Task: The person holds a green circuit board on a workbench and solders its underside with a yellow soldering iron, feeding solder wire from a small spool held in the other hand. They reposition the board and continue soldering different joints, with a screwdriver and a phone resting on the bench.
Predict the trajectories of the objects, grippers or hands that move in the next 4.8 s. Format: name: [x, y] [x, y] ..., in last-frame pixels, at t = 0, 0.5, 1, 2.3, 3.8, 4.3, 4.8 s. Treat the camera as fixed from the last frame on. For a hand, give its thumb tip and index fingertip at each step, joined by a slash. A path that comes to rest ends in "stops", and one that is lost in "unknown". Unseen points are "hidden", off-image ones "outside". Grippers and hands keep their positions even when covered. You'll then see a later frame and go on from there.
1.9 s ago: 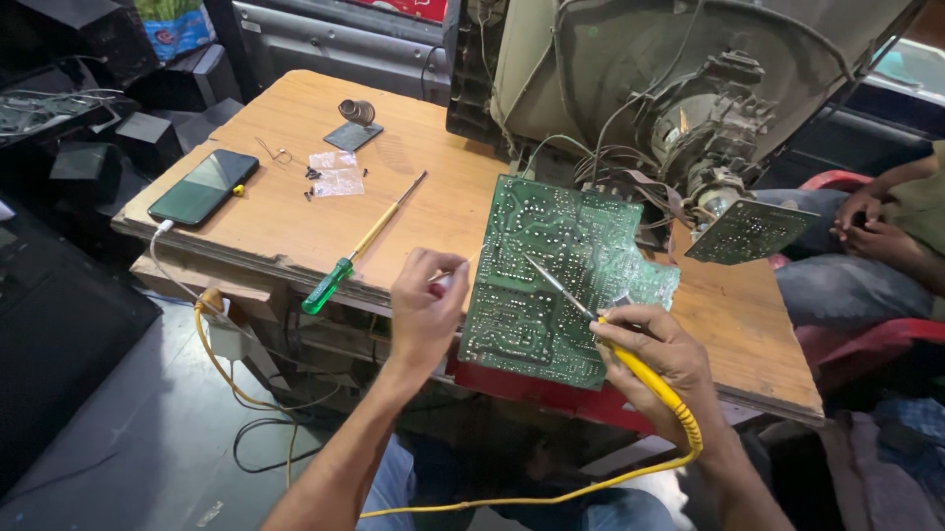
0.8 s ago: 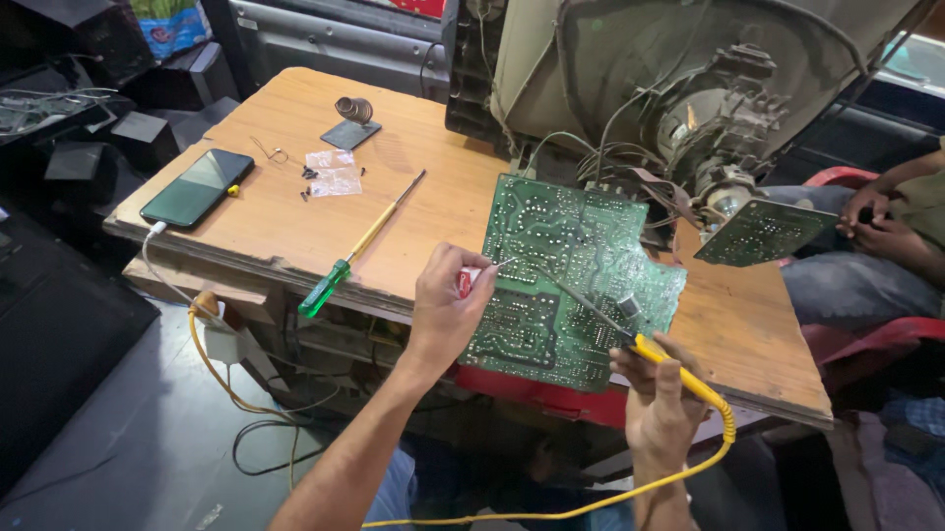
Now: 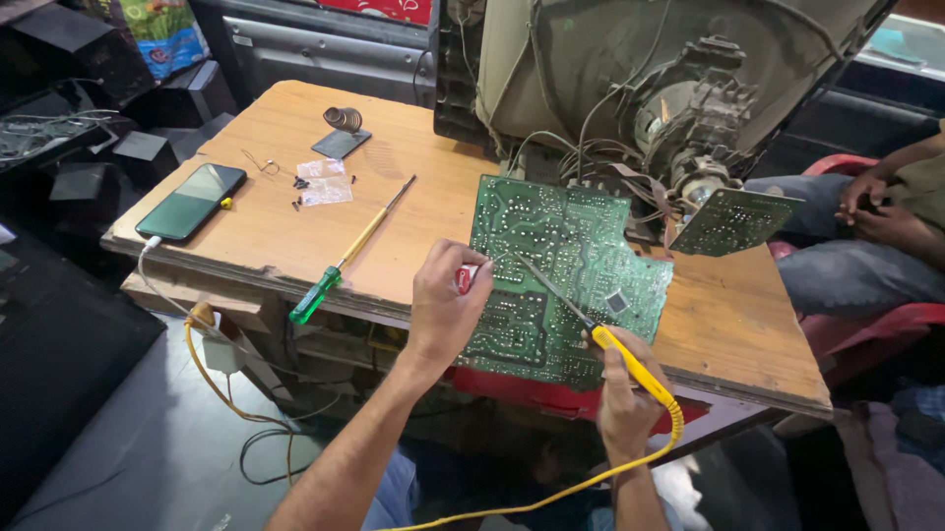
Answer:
yellow soldering iron: [610, 342] [618, 350] [614, 351] [608, 357] [575, 372] [568, 370] [561, 355]
red and white solder wire pack: [467, 277] [462, 287] [460, 289] [474, 284] [478, 283] [478, 281] [486, 264]
right hand: [614, 349]/[611, 331] [629, 359]/[622, 341] [624, 357]/[618, 338] [618, 364]/[611, 346] [575, 381]/[581, 358] [567, 379]/[576, 358] [557, 362]/[570, 340]

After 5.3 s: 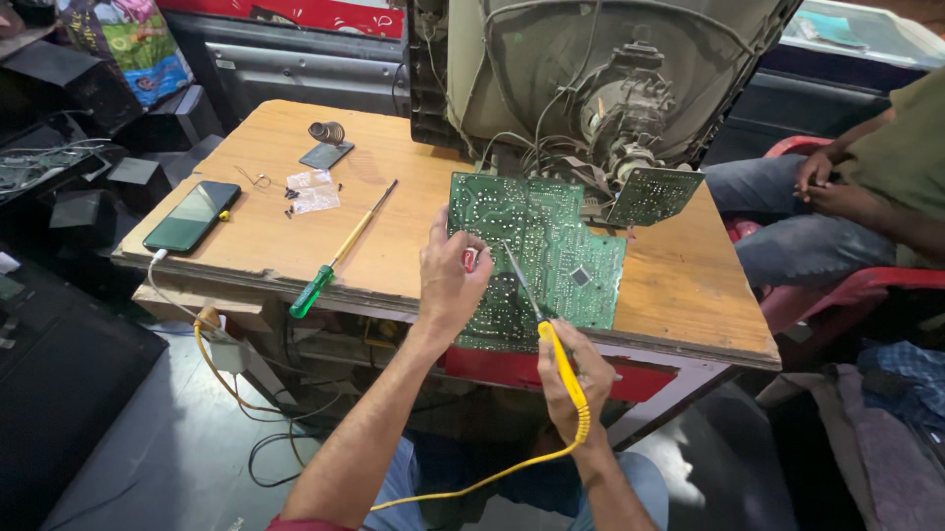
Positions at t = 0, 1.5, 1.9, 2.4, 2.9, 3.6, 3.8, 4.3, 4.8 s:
yellow soldering iron: [548, 333] [571, 337] [575, 338] [573, 341] [577, 336] [566, 342] [563, 341] stops
right hand: [546, 341]/[556, 322] [567, 350]/[573, 323] [576, 354]/[575, 324] [575, 363]/[564, 330] [586, 361]/[566, 328] [574, 361]/[561, 325] [565, 368]/[552, 332] [569, 355]/[554, 327] [566, 365]/[553, 334]

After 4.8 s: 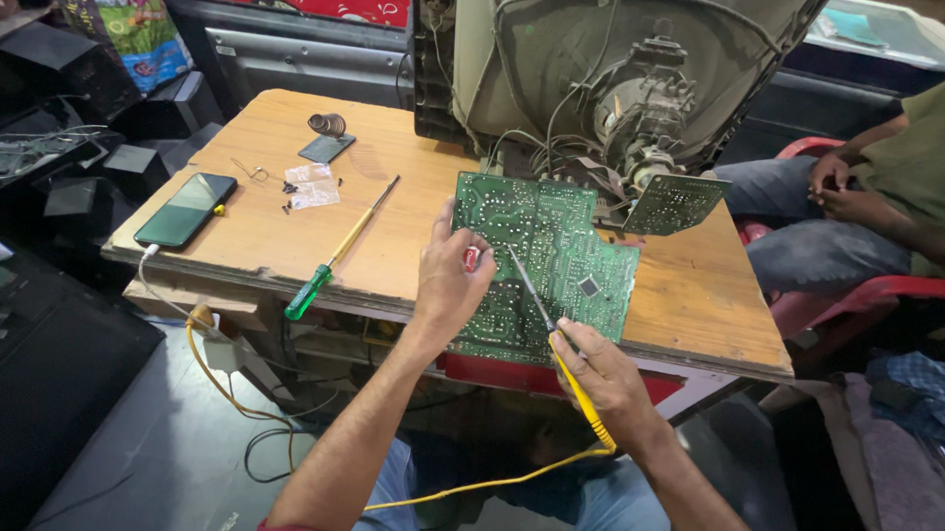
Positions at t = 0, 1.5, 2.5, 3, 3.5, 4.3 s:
yellow soldering iron: [560, 345] [567, 345] [587, 328] [610, 328] [599, 330] [596, 339]
red and white solder wire pack: [472, 258] [471, 259] [471, 260] [465, 273] [432, 264] [455, 267]
left hand: [488, 253]/[482, 249] [488, 254]/[480, 249] [489, 255]/[483, 250] [481, 262]/[474, 258] [455, 251]/[447, 250] [476, 256]/[469, 252]
right hand: [568, 367]/[557, 336] [576, 359]/[565, 326] [590, 335]/[587, 317] [622, 335]/[610, 318] [610, 335]/[604, 317] [600, 345]/[603, 324]

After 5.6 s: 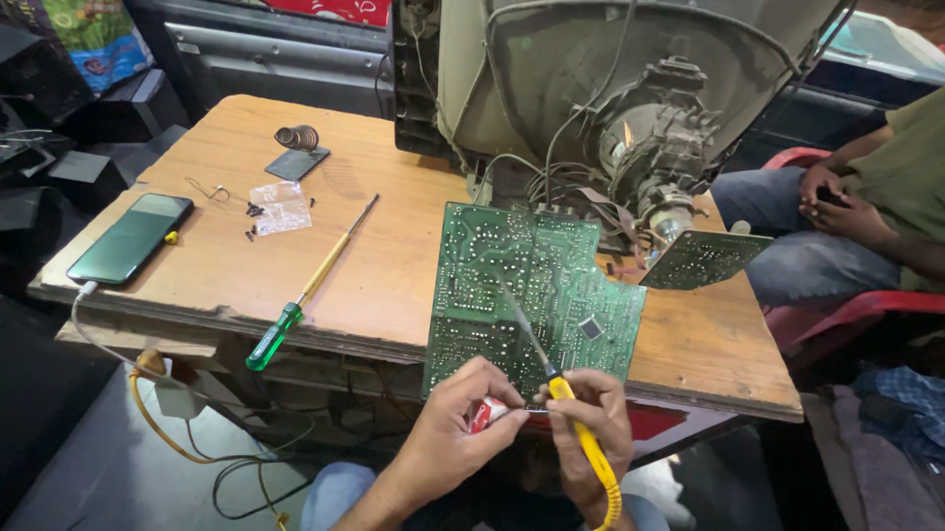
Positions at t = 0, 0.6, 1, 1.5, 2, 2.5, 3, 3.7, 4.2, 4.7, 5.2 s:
yellow soldering iron: [563, 392] [616, 390] [623, 393] [615, 398] [607, 404] [612, 390] [619, 380] [613, 377] [611, 378] [615, 375] [620, 373]
red and white solder wire pack: [486, 414] [463, 360] [453, 307] [465, 294] [463, 294] [470, 270] [479, 271] [486, 272] [491, 270] stops
left hand: [522, 419]/[515, 410] [495, 353]/[490, 350] [481, 294]/[478, 287] [487, 285]/[482, 278] [488, 286]/[478, 281] [489, 276]/[480, 269] [495, 278]/[484, 272] [497, 276]/[489, 272] [504, 277]/[493, 271] stops
right hand: [551, 410]/[550, 402] [607, 407]/[620, 387] [612, 408]/[633, 382] [615, 410]/[624, 384] [611, 413]/[617, 393] [616, 400]/[621, 378] [619, 390]/[626, 371] [609, 389]/[620, 367] [608, 393]/[616, 366] [613, 389]/[623, 361] [617, 384]/[628, 360]

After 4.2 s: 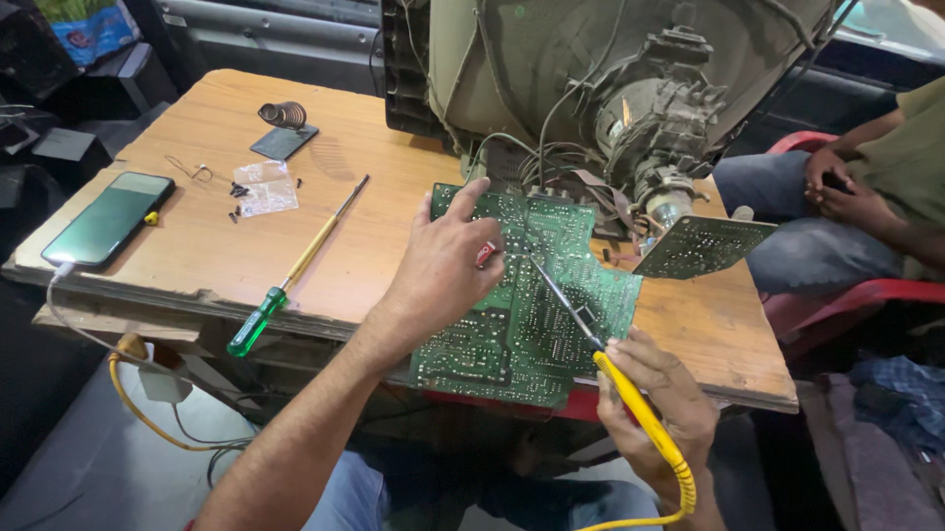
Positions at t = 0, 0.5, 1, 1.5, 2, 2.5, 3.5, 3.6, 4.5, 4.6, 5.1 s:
right hand: [603, 379]/[612, 353] [608, 376]/[619, 348] [612, 371]/[624, 346] [617, 369]/[627, 346] [614, 365]/[626, 340] [613, 366]/[625, 342] [619, 365]/[629, 342] stops

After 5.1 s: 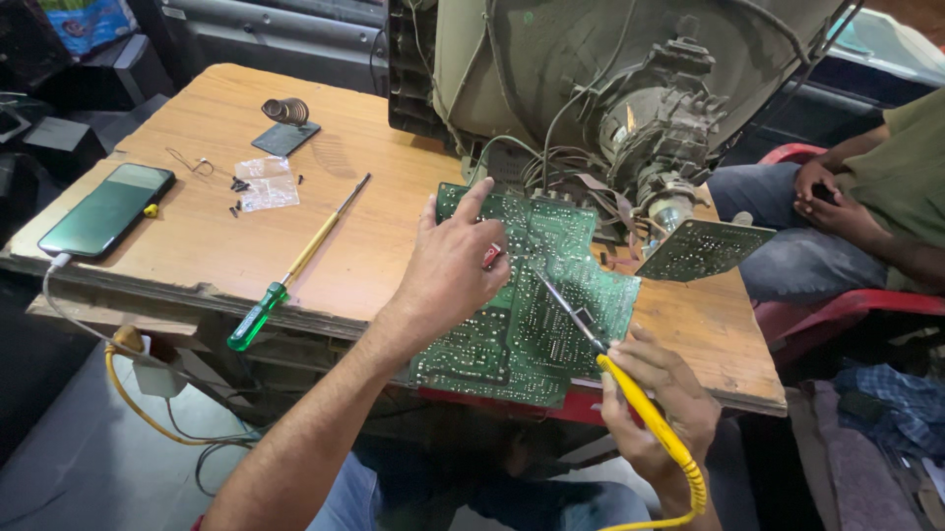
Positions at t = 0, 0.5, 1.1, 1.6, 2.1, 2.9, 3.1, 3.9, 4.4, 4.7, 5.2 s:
yellow soldering iron: [608, 366] [635, 385] [569, 390] [565, 382] [588, 361] [602, 335] [612, 334] [618, 351] [610, 340] [598, 324] [587, 316]
red and white solder wire pack: [492, 257] [482, 265] [492, 417] [489, 404] [479, 352] [422, 197] [422, 163] [451, 227] [471, 214] [472, 201] [471, 194]
left hand: [502, 261]/[491, 258] [499, 266]/[487, 262] [519, 420]/[520, 410] [523, 412]/[516, 388] [514, 354]/[499, 334] [462, 200]/[451, 191] [463, 172]/[458, 166] [476, 241]/[477, 210] [486, 236]/[505, 212] [485, 221]/[498, 202] [486, 216]/[494, 198]
right hand: [608, 374]/[615, 350] [635, 390]/[649, 373] [567, 417]/[565, 393] [555, 406]/[554, 397] [584, 382]/[583, 374] [594, 352]/[610, 330] [604, 352]/[635, 326] [613, 368]/[630, 353] [603, 352]/[616, 335] [592, 336]/[605, 318] [580, 326]/[593, 308]

